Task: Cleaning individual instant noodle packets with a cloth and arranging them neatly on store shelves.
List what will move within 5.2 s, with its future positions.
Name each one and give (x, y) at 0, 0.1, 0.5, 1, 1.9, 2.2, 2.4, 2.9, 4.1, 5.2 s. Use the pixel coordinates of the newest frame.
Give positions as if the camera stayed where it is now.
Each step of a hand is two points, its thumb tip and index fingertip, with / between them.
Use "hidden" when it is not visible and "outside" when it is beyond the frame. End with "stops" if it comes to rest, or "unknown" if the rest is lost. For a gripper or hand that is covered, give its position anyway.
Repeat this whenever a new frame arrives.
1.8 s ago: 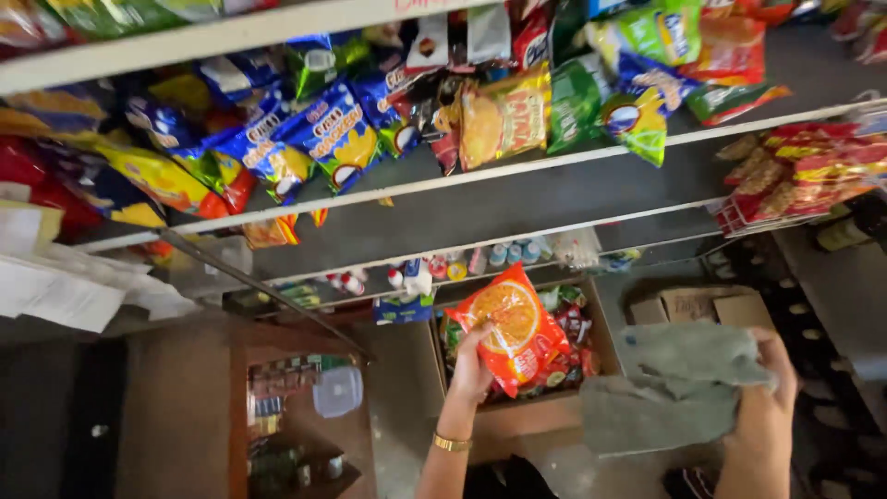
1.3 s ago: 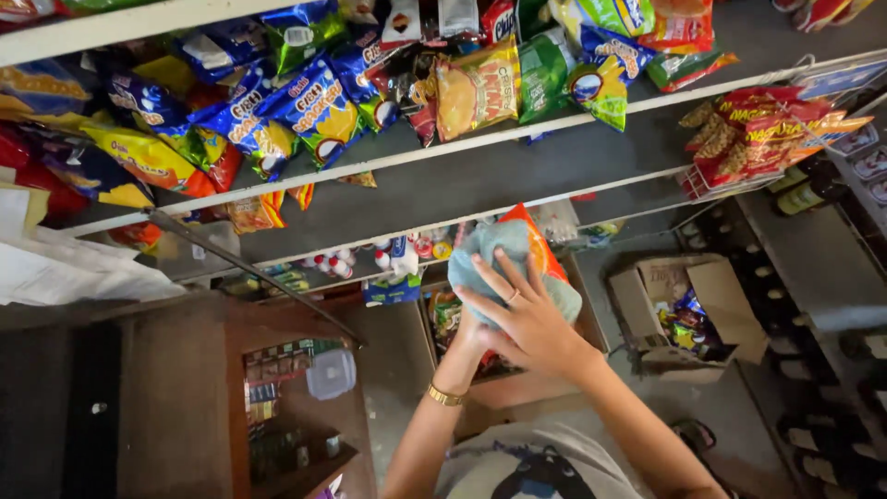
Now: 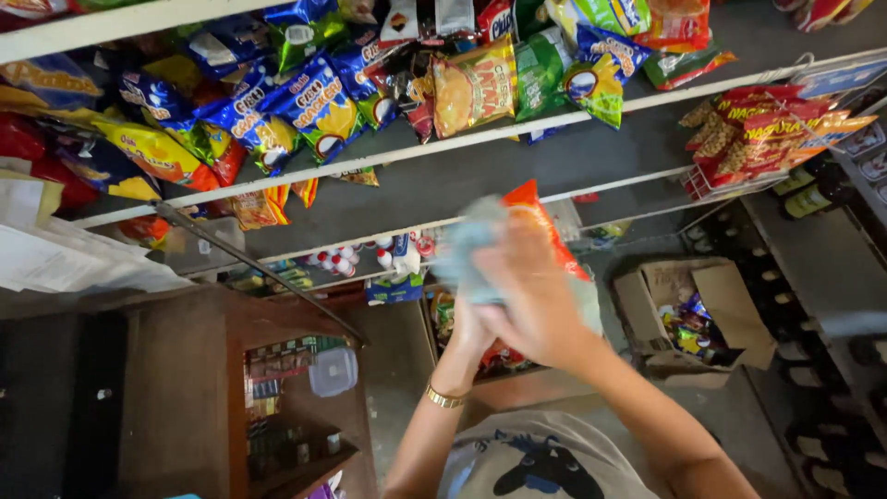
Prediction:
light blue cleaning cloth: (478, 254) (472, 250) (529, 283) (570, 290) (469, 252) (515, 256) (553, 253) (593, 273) (523, 220) (481, 233)
orange-red instant noodle packet: (538, 236) (527, 234) (498, 269) (499, 232) (519, 228) (499, 265) (505, 266) (505, 277) (507, 244) (522, 220)
left hand: (458, 255)/(482, 221) (470, 264)/(476, 233) (463, 260)/(491, 242) (434, 222)/(467, 200) (448, 228)/(461, 217) (465, 238)/(498, 223) (462, 242)/(495, 230) (452, 252)/(493, 236) (469, 262)/(495, 225) (497, 268)/(491, 240)
right hand: (490, 304)/(491, 246) (477, 291)/(456, 244) (538, 228)/(539, 202) (594, 260)/(599, 271) (484, 295)/(471, 270) (541, 269)/(534, 254) (593, 243)/(583, 250) (664, 283)/(647, 275) (496, 298)/(534, 222) (486, 308)/(501, 230)

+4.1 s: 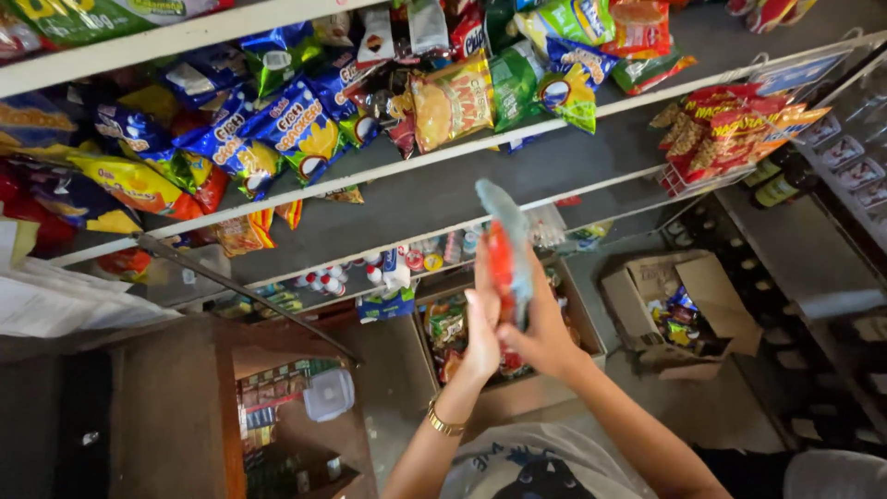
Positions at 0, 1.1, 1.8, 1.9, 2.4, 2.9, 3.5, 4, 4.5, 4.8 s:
light blue cleaning cloth: (513, 243) (473, 260) (565, 252) (574, 229) (487, 223) (552, 244) (489, 288) (498, 296) (509, 318) (545, 285)
orange-red instant noodle packet: (499, 268) (513, 240) (452, 275) (463, 278) (488, 302) (455, 272) (463, 290) (486, 260) (460, 290) (439, 273)
left hand: (462, 287)/(486, 249) (491, 290)/(483, 262) (425, 288)/(422, 264) (437, 287)/(430, 261) (472, 309)/(468, 281) (418, 290)/(437, 265) (430, 293)/(455, 273) (454, 302)/(474, 284) (432, 299)/(449, 279) (402, 292)/(422, 265)
right hand: (492, 322)/(524, 244) (484, 333)/(492, 255) (588, 240)/(589, 235) (593, 261)/(604, 237) (511, 251)/(508, 230) (568, 269)/(562, 259) (514, 291)/(501, 275) (465, 323)/(447, 292) (501, 257)/(506, 256) (566, 256)/(567, 271)

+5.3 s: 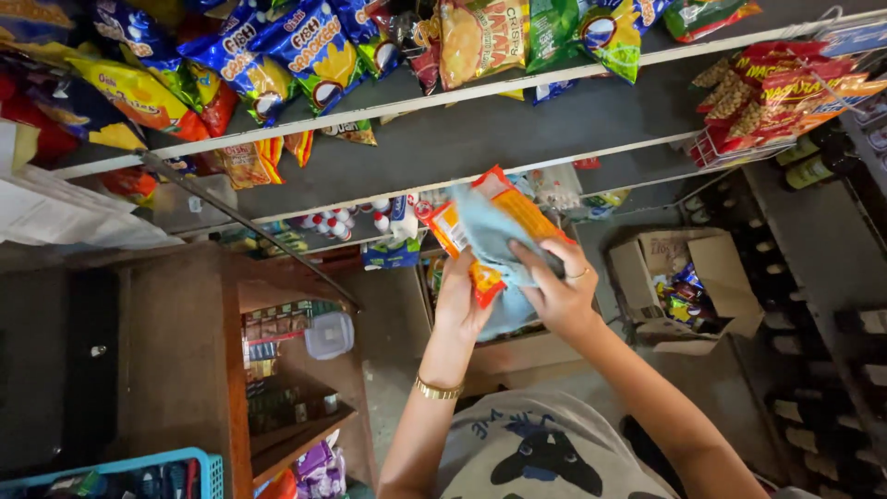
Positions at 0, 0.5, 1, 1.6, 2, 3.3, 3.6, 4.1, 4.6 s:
light blue cleaning cloth: (496, 249) (617, 212) (496, 236) (523, 283) (514, 249) (483, 258) (517, 266) (552, 282) (513, 252)
orange-red instant noodle packet: (496, 233) (492, 237) (485, 208) (472, 234) (481, 205) (479, 233) (488, 237) (496, 241) (515, 210)
left hand: (470, 246)/(484, 230) (456, 245)/(474, 229) (457, 250)/(463, 229) (433, 246)/(450, 224) (443, 240)/(468, 229) (437, 237)/(465, 225) (439, 245)/(471, 242) (442, 244)/(462, 230) (474, 251)/(479, 230)
right hand: (517, 277)/(514, 253) (645, 209)/(665, 192) (473, 276)/(452, 238) (545, 228)/(544, 224) (473, 290)/(462, 247) (500, 285)/(480, 262) (540, 262)/(534, 238) (578, 212)/(569, 207) (469, 282)/(448, 238)

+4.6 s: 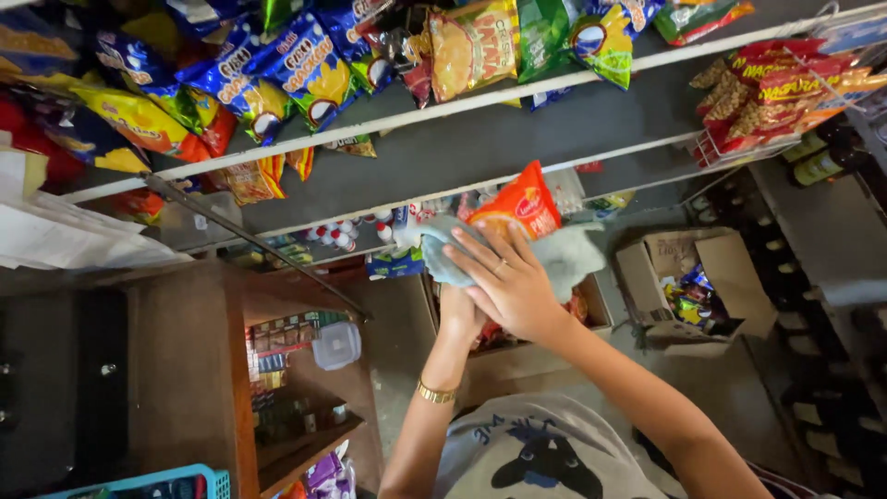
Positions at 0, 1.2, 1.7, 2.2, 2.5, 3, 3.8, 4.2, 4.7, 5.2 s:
light blue cleaning cloth: (513, 256) (563, 263) (553, 91) outside outside outside outside outside outside outside
orange-red instant noodle packet: (516, 215) (484, 216) outside outside outside outside outside outside outside outside
left hand: (476, 256)/(480, 235) (418, 210)/(444, 197) outside outside outside outside outside outside outside outside
right hand: (470, 286)/(449, 244) (534, 217)/(534, 184) outside outside outside outside outside outside outside outside

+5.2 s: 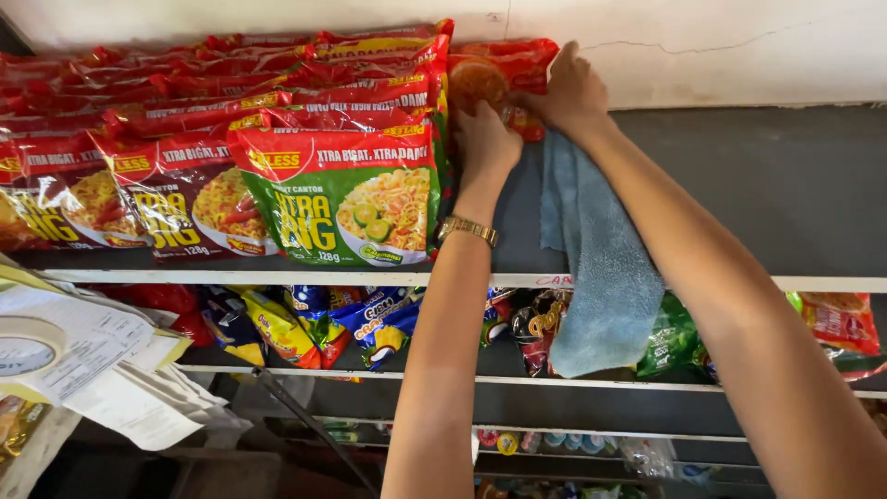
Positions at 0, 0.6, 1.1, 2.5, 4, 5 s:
light blue cleaning cloth: (601, 263) (600, 252) (691, 266) outside outside outside
orange-red instant noodle packet: (499, 89) (500, 85) (516, 145) hidden hidden hidden
left hand: (509, 132)/(485, 106) (499, 128)/(478, 102) (624, 271)/(631, 236) outside outside outside
right hand: (518, 96)/(563, 61) (526, 130)/(530, 107) (753, 285)/(811, 228) outside outside outside

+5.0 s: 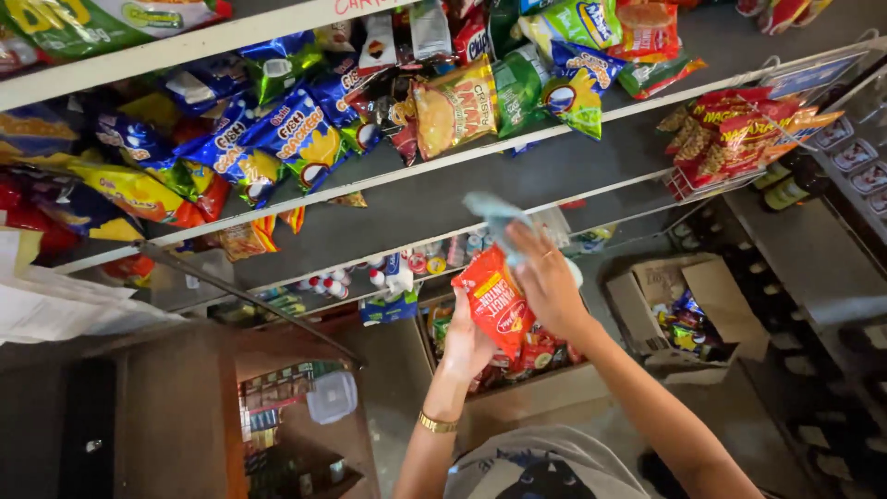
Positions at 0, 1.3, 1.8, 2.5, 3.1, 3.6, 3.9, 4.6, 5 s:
light blue cleaning cloth: (506, 226) (478, 281) (529, 284) (456, 265) (472, 289) (510, 322) (516, 317) (459, 294) (485, 260)
orange-red instant noodle packet: (496, 298) (484, 279) (480, 283) (509, 258) (497, 254) (478, 289) (480, 296) (479, 255) (470, 289)
left hand: (454, 285)/(497, 266) (432, 290)/(456, 268) (431, 292)/(462, 267) (448, 288)/(466, 260) (438, 289)/(463, 267) (425, 290)/(465, 267) (430, 292)/(468, 269) (434, 279)/(456, 256) (433, 279)/(454, 243)
right hand: (516, 273)/(503, 236) (512, 314)/(495, 291) (543, 292)/(532, 267) (479, 311)/(457, 276) (466, 320)/(448, 270) (529, 248)/(517, 237) (529, 242)/(531, 254) (474, 324)/(454, 301) (504, 259)/(493, 229)

